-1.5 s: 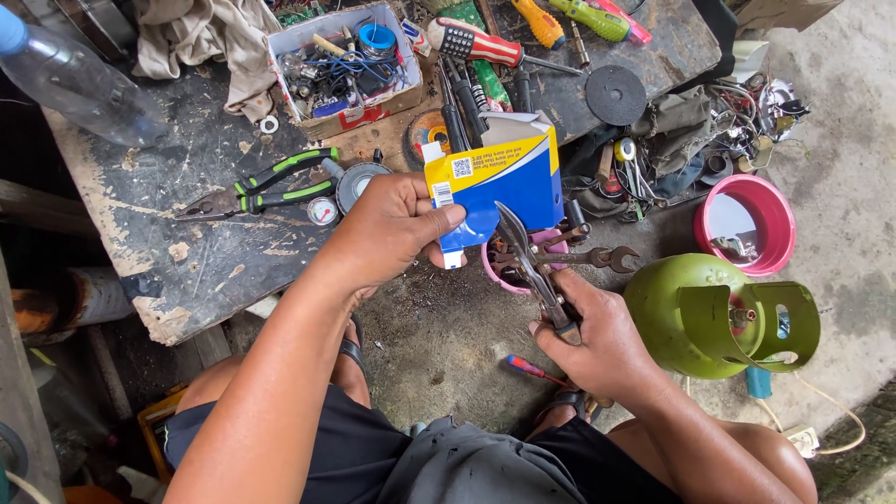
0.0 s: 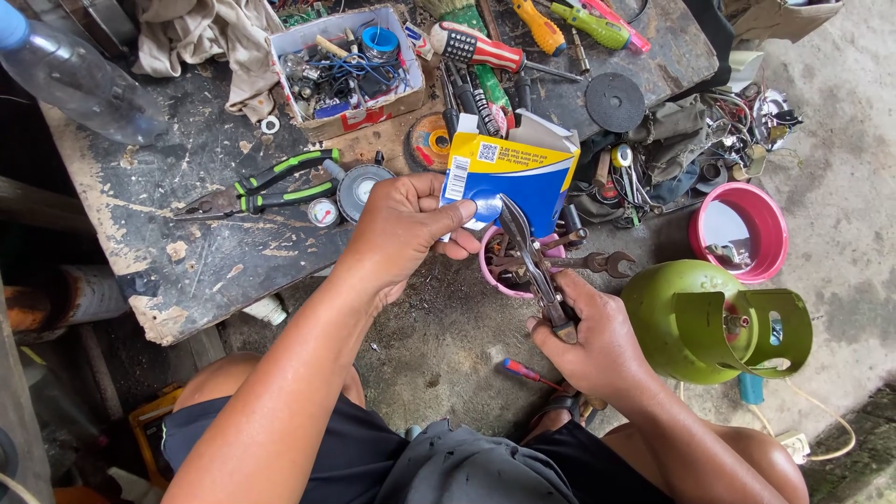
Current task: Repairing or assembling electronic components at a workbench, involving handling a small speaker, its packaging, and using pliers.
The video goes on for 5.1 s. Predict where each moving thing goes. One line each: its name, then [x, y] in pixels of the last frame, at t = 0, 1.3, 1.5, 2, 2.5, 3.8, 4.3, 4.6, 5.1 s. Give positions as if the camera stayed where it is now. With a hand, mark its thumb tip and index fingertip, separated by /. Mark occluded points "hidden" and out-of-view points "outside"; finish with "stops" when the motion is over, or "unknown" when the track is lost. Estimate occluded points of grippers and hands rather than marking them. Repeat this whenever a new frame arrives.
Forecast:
blue and yellow cardboard box: [510, 168] [524, 149] [524, 151] [520, 159] [519, 167] [517, 175] [524, 179] [520, 185] [510, 201]
metal shears: [533, 262] [542, 240] [542, 242] [538, 242] [539, 248] [540, 252] [545, 250] [543, 255] [540, 263]
left hand: [476, 207]/[474, 202] [494, 178]/[494, 176] [493, 179]/[491, 179] [488, 184]/[485, 185] [487, 187]/[485, 185] [487, 197]/[484, 194] [502, 197]/[496, 200] [497, 201]/[490, 200] [487, 213]/[482, 208]
right hand: [538, 322]/[544, 304] [528, 289]/[541, 281] [534, 286]/[546, 279] [537, 296]/[550, 285] [541, 301]/[551, 289] [542, 308]/[552, 299] [543, 301]/[556, 293] [544, 300]/[558, 291] [543, 312]/[559, 297]

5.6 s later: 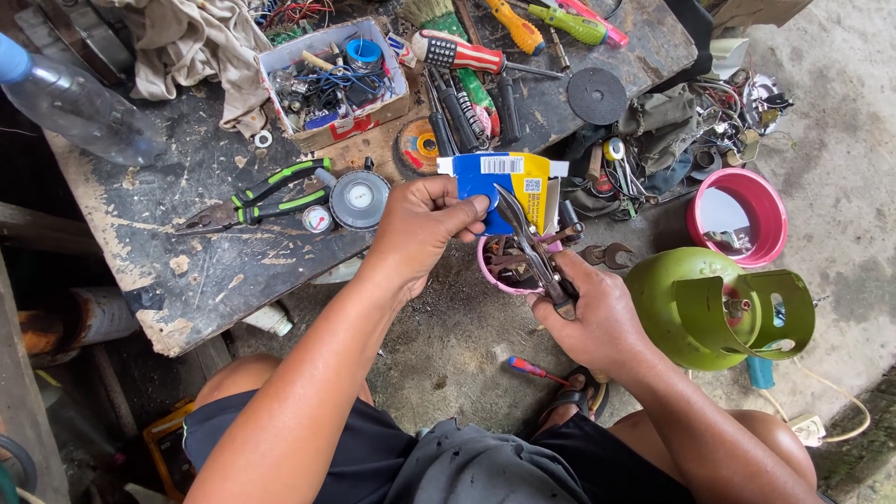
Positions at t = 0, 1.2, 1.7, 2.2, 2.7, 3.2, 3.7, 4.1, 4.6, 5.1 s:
blue and yellow cardboard box: [504, 190] [504, 191] [508, 195] [499, 201] [499, 205] [498, 191] [491, 191] [485, 190] [493, 176] [488, 177]
left hand: [482, 205]/[477, 207] [482, 204]/[479, 199] [483, 209]/[481, 208] [474, 218]/[471, 215] [474, 224]/[477, 217] [484, 209]/[481, 205] [477, 214]/[476, 210] [472, 226]/[473, 219] [493, 211]/[491, 204] [490, 213]/[486, 208]

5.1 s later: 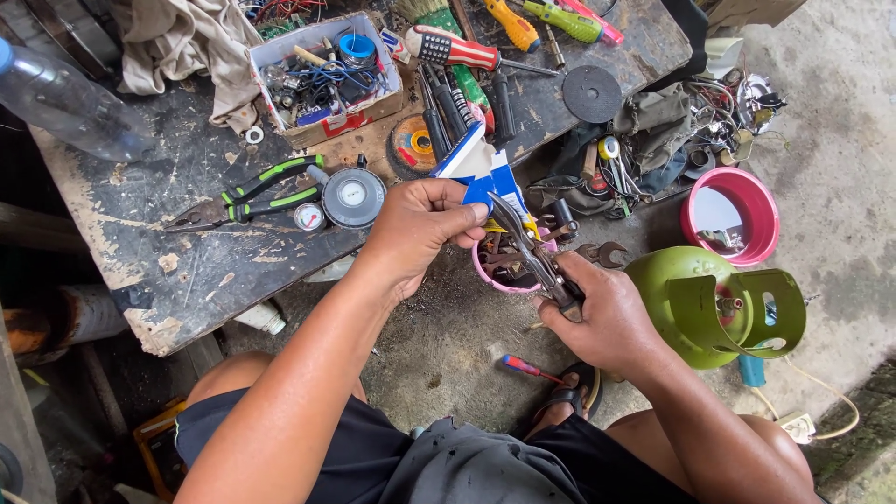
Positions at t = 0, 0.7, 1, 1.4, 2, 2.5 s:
blue and yellow cardboard box: [484, 176] [478, 182] [476, 192] [489, 185] [486, 191] [487, 201]
left hand: [486, 213]/[482, 208] [480, 228]/[480, 219] [472, 234]/[476, 223] [484, 208]/[483, 200] [479, 221]/[481, 212] [471, 234]/[476, 221]

